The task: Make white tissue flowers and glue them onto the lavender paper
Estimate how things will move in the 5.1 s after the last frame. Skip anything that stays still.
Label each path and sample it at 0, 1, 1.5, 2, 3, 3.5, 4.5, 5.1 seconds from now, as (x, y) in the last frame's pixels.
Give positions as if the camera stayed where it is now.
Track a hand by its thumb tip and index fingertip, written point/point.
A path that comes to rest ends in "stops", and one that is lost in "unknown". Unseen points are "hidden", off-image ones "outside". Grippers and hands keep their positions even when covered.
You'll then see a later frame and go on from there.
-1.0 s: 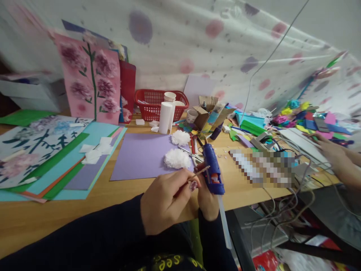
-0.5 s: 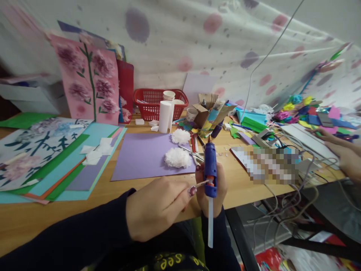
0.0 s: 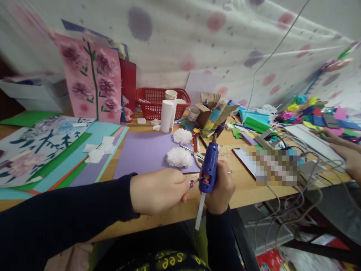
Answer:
thin wooden stick: (196, 180) (194, 179) (202, 178) (205, 179) (201, 180) (203, 178) (203, 180) (200, 182)
left hand: (185, 192)/(178, 204) (195, 182)/(186, 196) (200, 182)/(192, 203) (199, 183)/(190, 202) (197, 182)/(195, 200) (199, 183)/(196, 202) (197, 186)/(188, 198) (192, 188)/(182, 199)

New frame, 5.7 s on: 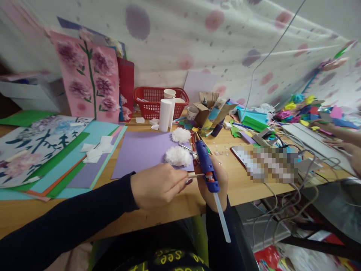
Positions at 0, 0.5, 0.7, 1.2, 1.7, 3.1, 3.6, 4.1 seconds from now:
blue hot glue gun: (206, 165) (200, 166) (198, 165) (198, 168) (198, 169) (198, 162) (195, 164) (199, 166)
thin wooden stick: (195, 175) (192, 178) (191, 175) (192, 178) (194, 181) (180, 167) (179, 161) (183, 176)
left hand: (188, 182)/(179, 193) (188, 180)/(175, 191) (187, 179)/(175, 190) (182, 181)/(174, 185) (176, 181)/(175, 182) (177, 172)/(177, 181) (189, 175)/(190, 179) (175, 178)/(171, 190)
right hand: (197, 167)/(197, 164) (199, 171)/(195, 162) (199, 170)/(195, 163) (196, 172)/(194, 169) (191, 175)/(190, 171) (191, 167)/(192, 164) (192, 166)/(194, 160) (197, 168)/(195, 162)

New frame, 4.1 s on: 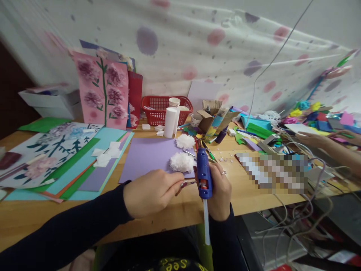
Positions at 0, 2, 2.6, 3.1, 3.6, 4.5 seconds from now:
blue hot glue gun: (203, 172) (207, 168) (207, 162) (199, 171) (199, 185) (237, 162)
thin wooden stick: (188, 181) (197, 181) (188, 162) (195, 177) (204, 185) (175, 177)
left hand: (181, 183)/(177, 195) (195, 182)/(190, 195) (185, 162)/(186, 168) (202, 180)/(206, 178) (199, 184)/(197, 185) (188, 186)/(177, 183)
right hand: (202, 174)/(200, 168) (197, 171)/(197, 167) (197, 166)/(197, 166) (190, 176)/(188, 175) (187, 186)/(187, 187) (226, 162)/(226, 166)

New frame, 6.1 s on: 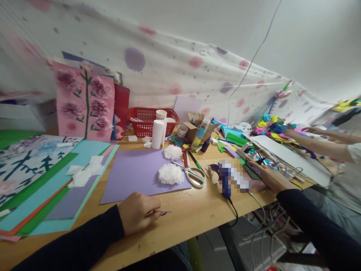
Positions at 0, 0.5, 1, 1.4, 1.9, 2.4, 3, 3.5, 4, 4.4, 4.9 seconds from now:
blue hot glue gun: (223, 178) (223, 178) (223, 178) (222, 175) (222, 177) (212, 186) (200, 190) (202, 191) (195, 192) stops
thin wooden stick: (160, 212) (159, 212) (159, 211) (158, 197) (174, 180) (199, 198) (194, 202) (199, 203) (196, 204) (198, 205) (200, 205)
left hand: (160, 210)/(150, 217) (159, 211)/(149, 217) (159, 211)/(149, 218) (159, 198)/(155, 205) (176, 186)/(175, 195) (192, 200)/(189, 213) (185, 204)/(183, 209) (183, 205)/(183, 209) (185, 200)/(180, 207) (186, 204)/(181, 210) (190, 206)/(182, 212)

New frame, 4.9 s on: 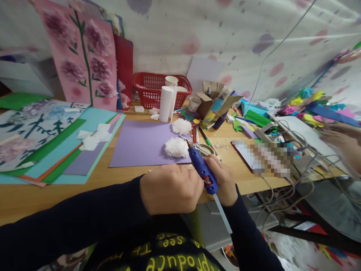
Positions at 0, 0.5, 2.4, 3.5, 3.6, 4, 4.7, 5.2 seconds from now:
blue hot glue gun: (202, 169) (212, 169) hidden (201, 162) (201, 162) (201, 161) (206, 161) (237, 169)
thin wooden stick: (208, 181) (210, 181) (210, 175) (210, 169) (210, 173) (207, 183) (185, 124) (204, 144)
left hand: (196, 181)/(187, 185) (197, 174)/(191, 180) (200, 176)/(200, 187) (203, 170)/(210, 170) (200, 168)/(208, 169) (198, 169)/(207, 168) (189, 124)/(189, 124) (208, 149)/(203, 160)

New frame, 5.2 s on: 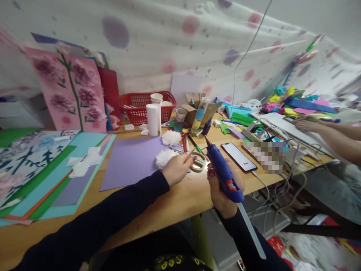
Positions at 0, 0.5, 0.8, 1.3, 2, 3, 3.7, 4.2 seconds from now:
blue hot glue gun: (224, 172) (229, 161) (215, 163) (219, 160) (189, 177) stops
left hand: (195, 157)/(192, 168) (212, 152)/(210, 156) (193, 167)/(188, 180) (149, 177)/(143, 182) (154, 164)/(154, 160) (151, 163)/(154, 160) stops
right hand: (207, 169)/(208, 169) (217, 160)/(222, 160) (213, 166)/(215, 160) (206, 160)/(206, 165) (180, 181)/(189, 185) stops

